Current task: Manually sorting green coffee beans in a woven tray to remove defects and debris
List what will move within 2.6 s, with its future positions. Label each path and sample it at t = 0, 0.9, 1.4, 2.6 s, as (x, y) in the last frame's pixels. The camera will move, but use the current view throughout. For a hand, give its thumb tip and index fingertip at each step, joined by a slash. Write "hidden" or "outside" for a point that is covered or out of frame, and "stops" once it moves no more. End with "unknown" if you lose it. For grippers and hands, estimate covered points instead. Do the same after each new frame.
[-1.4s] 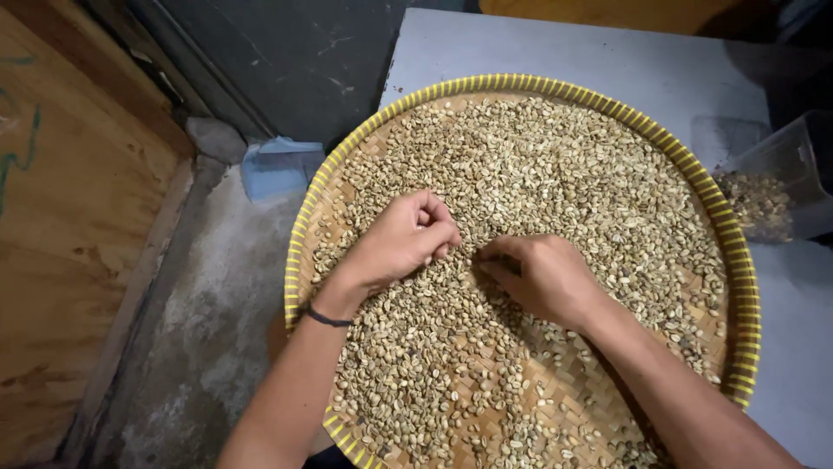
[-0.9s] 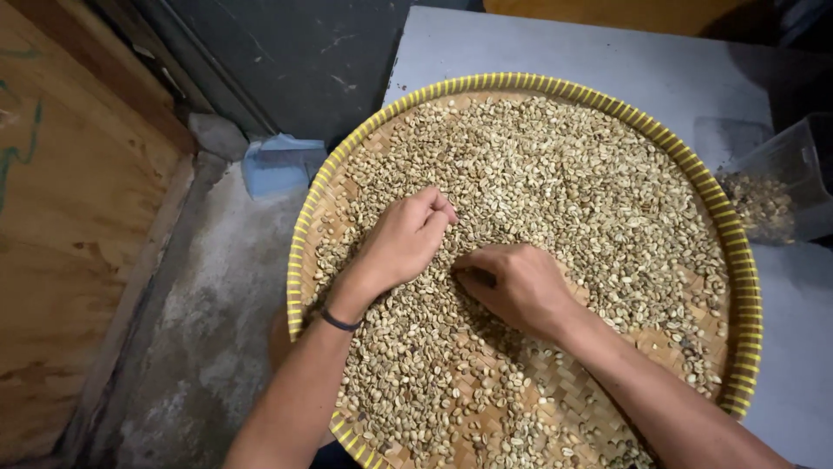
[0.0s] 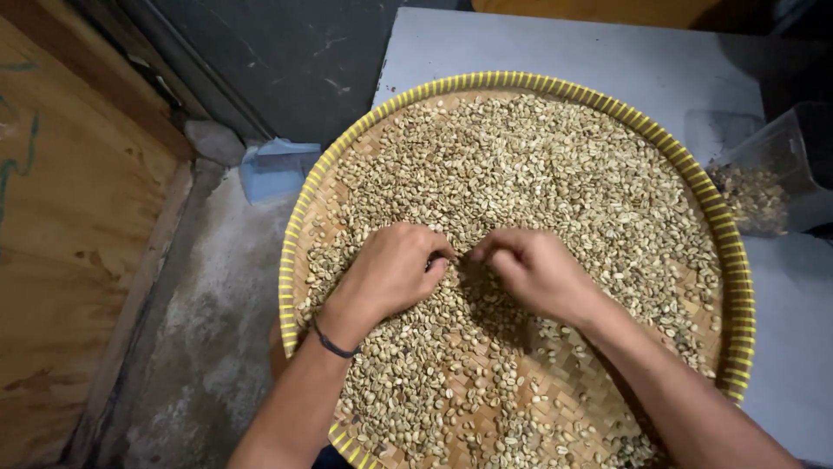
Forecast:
left hand: (438, 263)/(449, 258) (444, 269)/(445, 267) (443, 256)/(445, 261) (473, 234)/(464, 254)
right hand: (496, 268)/(474, 269) (496, 266)/(478, 261) (476, 276)/(468, 271) (508, 250)/(507, 254)

